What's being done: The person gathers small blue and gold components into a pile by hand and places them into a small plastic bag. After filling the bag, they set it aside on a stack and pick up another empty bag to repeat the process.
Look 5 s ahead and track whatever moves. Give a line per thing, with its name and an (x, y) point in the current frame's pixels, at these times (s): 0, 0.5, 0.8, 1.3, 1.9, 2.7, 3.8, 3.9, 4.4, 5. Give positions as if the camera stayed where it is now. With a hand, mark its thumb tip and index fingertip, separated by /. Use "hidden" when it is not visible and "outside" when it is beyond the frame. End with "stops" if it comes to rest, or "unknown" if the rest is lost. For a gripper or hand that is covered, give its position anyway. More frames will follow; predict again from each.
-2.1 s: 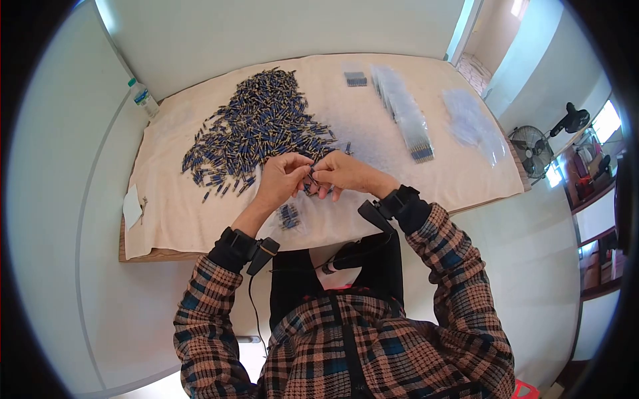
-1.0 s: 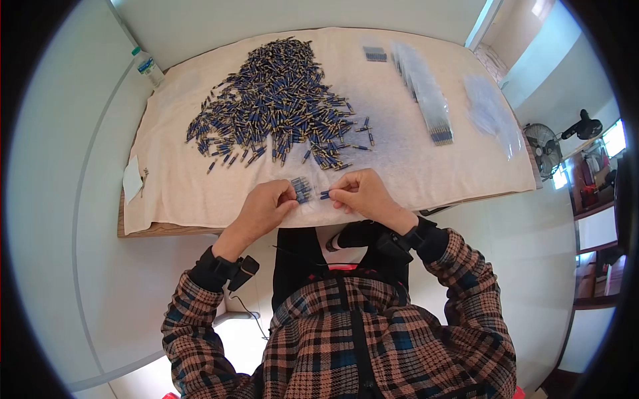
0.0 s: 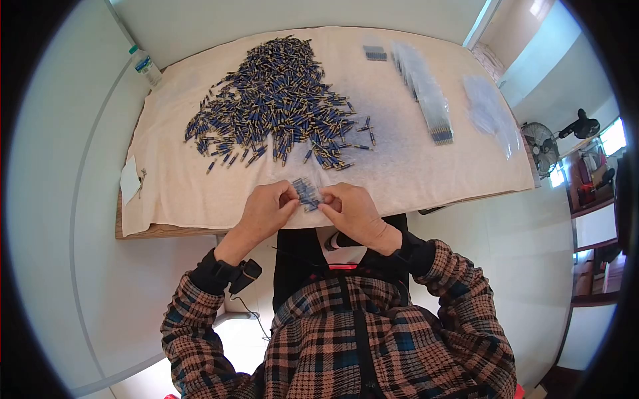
small clear zip bag of components: (312, 194) (308, 192) (307, 192) (307, 194) (307, 197) (306, 201) (307, 206) (308, 206) (309, 197) (383, 53)
left hand: (294, 200)/(289, 197) (287, 202)/(285, 194) (289, 185)/(295, 175) (292, 181)/(302, 173) (293, 185)/(302, 177) (300, 189)/(300, 184) (289, 192)/(286, 190) (288, 192)/(286, 189) (281, 181)/(287, 159) (260, 193)/(259, 189)
right hand: (322, 205)/(324, 195) (329, 187)/(330, 184) (327, 186)/(328, 183) (323, 183)/(325, 179) (323, 182)/(325, 180) (322, 181)/(323, 181) (312, 183)/(310, 178) (312, 182)/(309, 176) (323, 183)/(324, 177) (392, 39)/(390, 38)

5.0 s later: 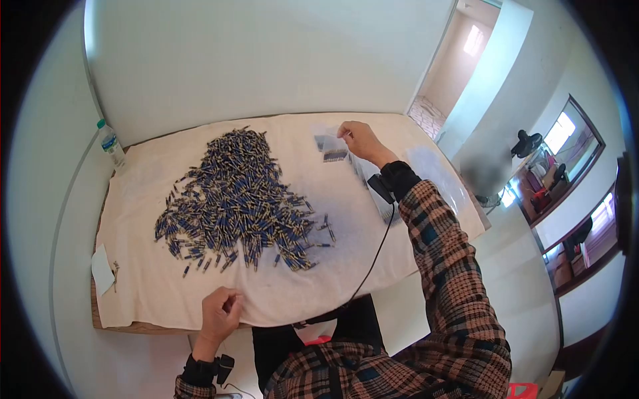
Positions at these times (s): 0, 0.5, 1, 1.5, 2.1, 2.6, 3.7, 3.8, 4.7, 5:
small clear zip bag: hidden hidden hidden (457, 197) (455, 206) (452, 208) (356, 254) (350, 259) (308, 263) (298, 265)
small clear zip bag: hidden hidden hidden (457, 194) (456, 203) (454, 205) (368, 237) (358, 246) (363, 269) (444, 221)
left hand: (239, 298)/(239, 295) (238, 299)/(238, 295) (236, 299)/(236, 297) (243, 299)/(239, 293) (229, 295)/(229, 293) (230, 296)/(232, 292) (318, 286)/(319, 279) (321, 282)/(324, 272) (304, 272)/(308, 254) (294, 281)/(291, 255)
right hand: (343, 136)/(341, 136) (336, 126)/(330, 126) (352, 162)/(349, 158) (446, 216)/(452, 205) (447, 217)/(455, 210) (451, 222)/(456, 224) (377, 247)/(382, 246) (366, 257)/(374, 256) (369, 286)/(369, 282) (435, 218)/(435, 214)

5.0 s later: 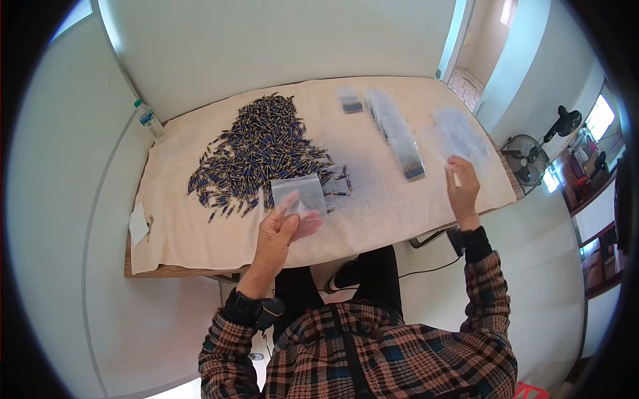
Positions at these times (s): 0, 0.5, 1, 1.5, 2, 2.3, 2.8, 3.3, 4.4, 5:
small clear zip bag: (299, 199) (326, 230) (286, 227) (278, 219) (286, 233) (281, 220) (275, 213) (273, 221) (269, 224) (275, 230)
small clear zip bag: (454, 168) (468, 166) stops
left hand: (295, 215)/(297, 194) (314, 237)/(320, 214) (277, 238)/(275, 219) (270, 232)/(271, 219) (279, 235)/(274, 229) (269, 240)/(265, 238) (268, 229)/(264, 229) (286, 235)/(283, 233) (250, 222)/(254, 230) (248, 231)/(251, 238)
right hand: (451, 170)/(451, 165) (362, 212)/(357, 209) (300, 232)/(306, 233) (281, 235)/(294, 232) (282, 237)/(285, 230) (292, 223)/(298, 219) (284, 223)/(289, 214) (298, 248)/(299, 246) (299, 238)/(285, 229) (319, 206)/(314, 198)

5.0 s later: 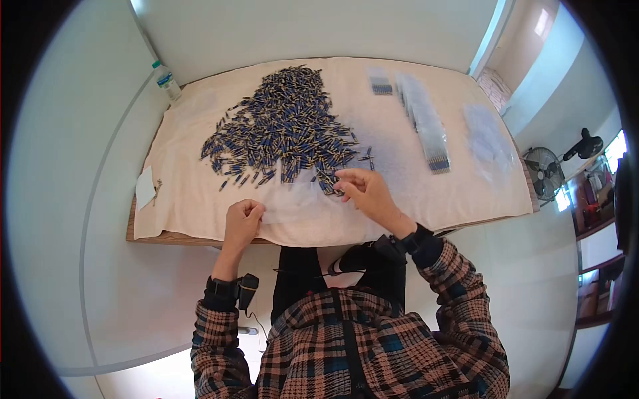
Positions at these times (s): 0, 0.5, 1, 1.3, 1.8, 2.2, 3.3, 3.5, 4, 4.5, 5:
small clear zip bag: (294, 206) (323, 204) stops
handful of blue and gold components: hidden hidden hidden (316, 134) (311, 144) (346, 168) (349, 176) (349, 176) hidden hidden hidden
handful of blue and gold components: hidden hidden hidden hidden hidden hidden (309, 125) (320, 134) (366, 170) (351, 178) (352, 174)
left hand: (261, 203)/(263, 211) (261, 210)/(263, 213) (252, 207)/(251, 208) (264, 168)/(264, 172) (310, 167)/(296, 159) (343, 177)/(339, 157) (299, 137)/(292, 121) (314, 151)/(309, 130) (353, 179)/(354, 167) (330, 167)/(334, 156) (343, 186)/(346, 166)
right hand: (342, 186)/(336, 177) (331, 193)/(333, 172) (335, 165)/(334, 155) (322, 138)/(318, 124) (319, 146)/(307, 133) (355, 176)/(348, 162) (319, 129)/(316, 112) (327, 143)/(319, 126) (364, 180)/(360, 167) (353, 173)/(348, 156) (358, 183)/(353, 163)

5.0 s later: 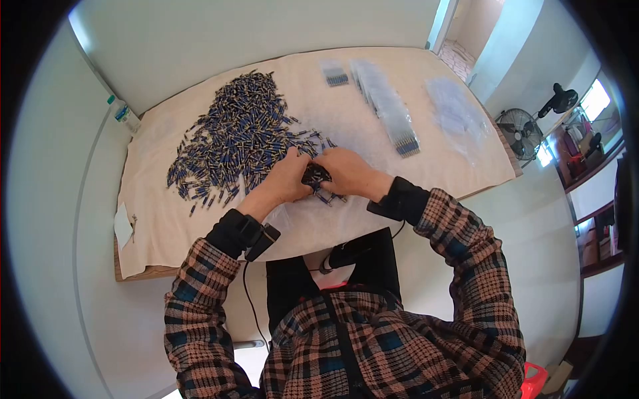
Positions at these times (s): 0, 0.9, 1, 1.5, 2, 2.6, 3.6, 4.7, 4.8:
small clear zip bag: (297, 209) (290, 212) (289, 212) (291, 212) (291, 211) (284, 214) stops
few blue and gold components: hidden hidden hidden (306, 155) (316, 160) (288, 170) (285, 166) (289, 204) (288, 204)
left hand: (309, 189)/(309, 167) (268, 208)/(284, 210) (269, 207)/(283, 209) (276, 205)/(286, 205) (272, 204)/(286, 203) (280, 170)/(282, 169) (276, 168)/(278, 169) (278, 208)/(279, 208) (277, 208)/(277, 209)
right hand: (323, 183)/(315, 163) (312, 148)/(312, 144) (309, 151)/(309, 147) (310, 159)/(307, 155) (320, 164)/(318, 159) (295, 170)/(293, 170) (290, 169)/(288, 167) (295, 200)/(295, 200) (293, 201)/(293, 202)

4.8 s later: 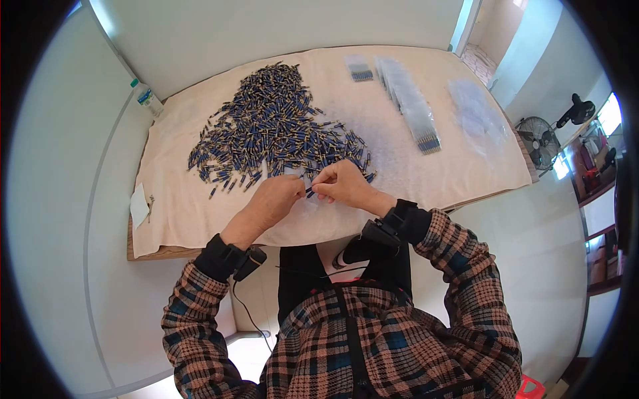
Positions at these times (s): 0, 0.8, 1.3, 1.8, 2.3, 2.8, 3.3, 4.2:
handful of blue and gold components: hidden hidden hidden (332, 167) (306, 141) (307, 137) (346, 166) (340, 172)
left hand: (299, 194)/(299, 194) (299, 196)/(300, 196) (301, 198)/(303, 195) (309, 178)/(302, 167) (307, 158)/(303, 142) (307, 157)/(296, 134) (339, 180)/(339, 163) (334, 183)/(334, 165)
right hand: (315, 188)/(316, 189) (307, 193)/(311, 182) (305, 195)/(306, 184) (353, 177)/(360, 160) (308, 137)/(305, 127) (313, 141)/(302, 127) (350, 172)/(343, 162) (350, 179)/(340, 166)

